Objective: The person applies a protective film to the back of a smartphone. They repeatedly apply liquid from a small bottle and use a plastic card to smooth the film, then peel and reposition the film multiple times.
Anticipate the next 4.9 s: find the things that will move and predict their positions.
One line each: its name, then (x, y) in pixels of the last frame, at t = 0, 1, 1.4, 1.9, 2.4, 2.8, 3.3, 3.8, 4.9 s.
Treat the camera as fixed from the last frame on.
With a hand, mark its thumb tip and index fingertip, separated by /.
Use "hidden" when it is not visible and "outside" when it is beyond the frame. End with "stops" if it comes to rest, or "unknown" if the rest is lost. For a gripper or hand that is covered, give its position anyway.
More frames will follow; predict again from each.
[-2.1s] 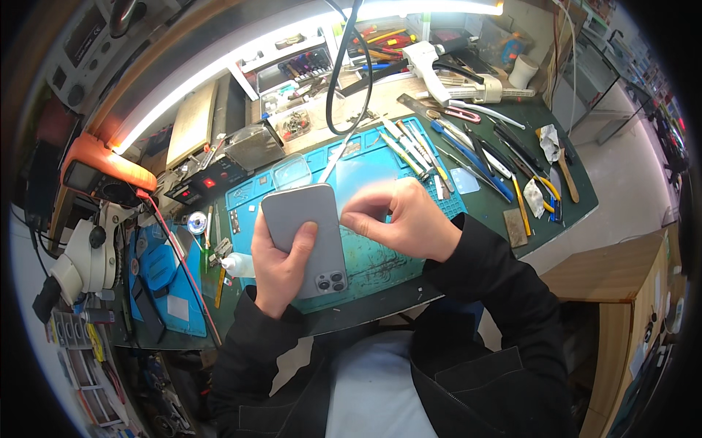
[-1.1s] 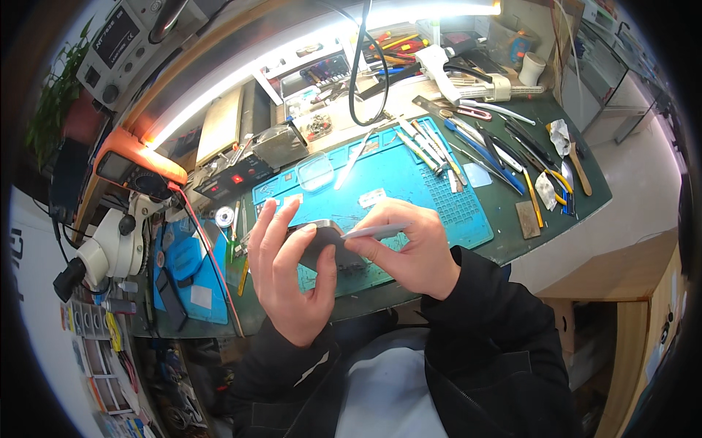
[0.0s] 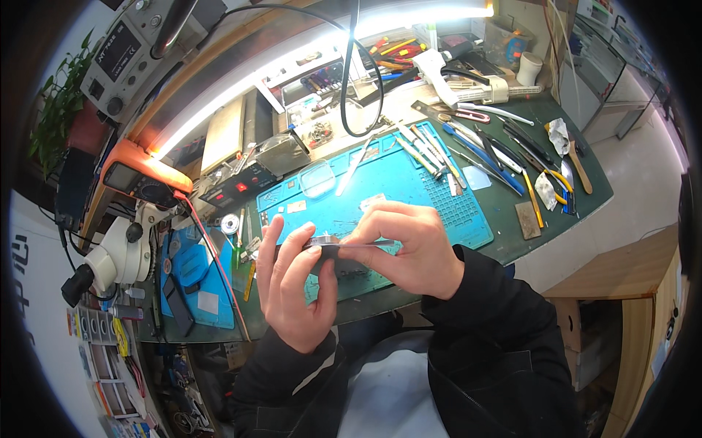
gray smartphone: (329, 252) (331, 263) (330, 273) (332, 288) (336, 288) (333, 284) (333, 285) (328, 288) (325, 273)
translucent plastic sheet: (366, 243) (354, 268) (355, 273) (362, 294) (384, 347) (364, 353) (382, 335) (382, 318) hidden
left hand: (319, 259)/(311, 249) (305, 273)/(311, 265) (298, 289)/(311, 273) (292, 299)/(309, 288) (295, 307)/(308, 300) (296, 308)/(309, 299) (302, 310)/(312, 306) (295, 305)/(306, 299) (290, 285)/(302, 274)
right hand: (346, 253)/(356, 247) (351, 264)/(351, 258) (351, 272)/(352, 265) (351, 289)/(353, 278) (358, 323)/(343, 299) (352, 326)/(340, 297) (351, 322)/(345, 296) (351, 313)/(346, 294) unknown

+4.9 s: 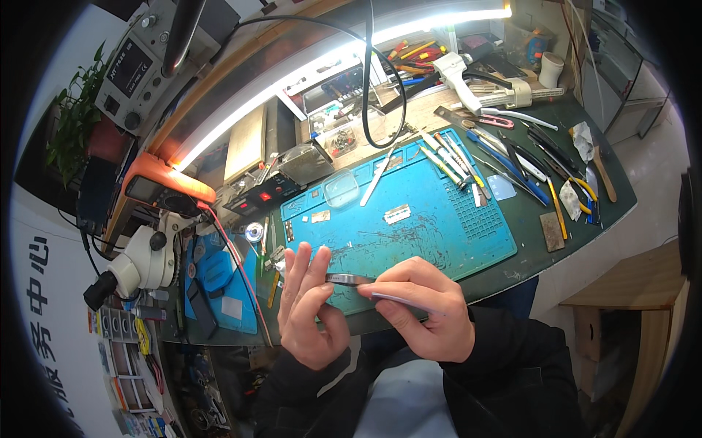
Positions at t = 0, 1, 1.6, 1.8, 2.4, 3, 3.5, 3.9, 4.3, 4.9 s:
translucent plastic sheet: hidden (397, 307) (397, 314) (429, 294) (405, 322) (405, 333) (400, 342) (399, 348) (393, 346) (413, 304)
left hand: (312, 297)/(324, 288) (316, 302)/(324, 293) (302, 318)/(319, 305) (301, 318)/(319, 306) (299, 325)/(315, 314) (301, 317)/(316, 310) (301, 323)/(315, 317) (299, 322)/(316, 317) (307, 313)/(320, 310) (311, 293)/(323, 283)

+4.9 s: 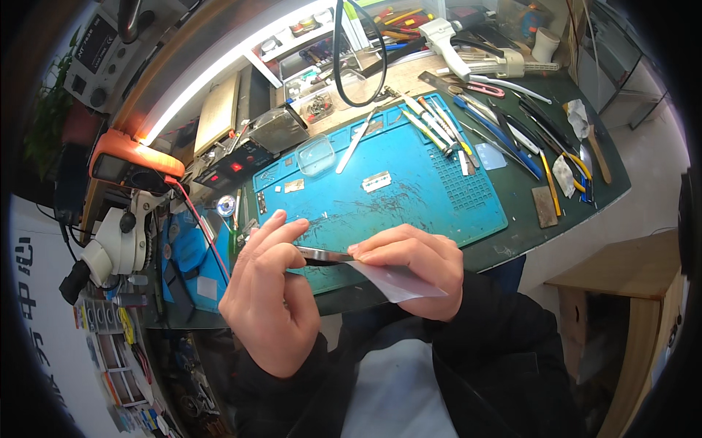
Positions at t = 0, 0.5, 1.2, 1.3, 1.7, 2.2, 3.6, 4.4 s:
gray smartphone: (325, 257) (326, 245) (327, 239) (327, 238) (337, 232) (311, 232) (354, 218) (369, 217)
translucent plastic sheet: (395, 281) (389, 276) (386, 277) (384, 275) (388, 204) (444, 185) (443, 169) (442, 174)
left hand: (280, 270)/(292, 258) (305, 253)/(294, 250) (321, 241)/(294, 238) (320, 239)/(295, 235) (333, 221)/(301, 210) (335, 240)/(284, 196) (382, 225)/(291, 173) (401, 224)/(311, 173)
right hand: (360, 267)/(367, 256) (364, 262)/(370, 253) (367, 261)/(372, 251) (365, 260)/(372, 250) (393, 220)/(403, 185) (448, 184)/(453, 159) (407, 209)/(395, 189) (405, 205)/(401, 188)

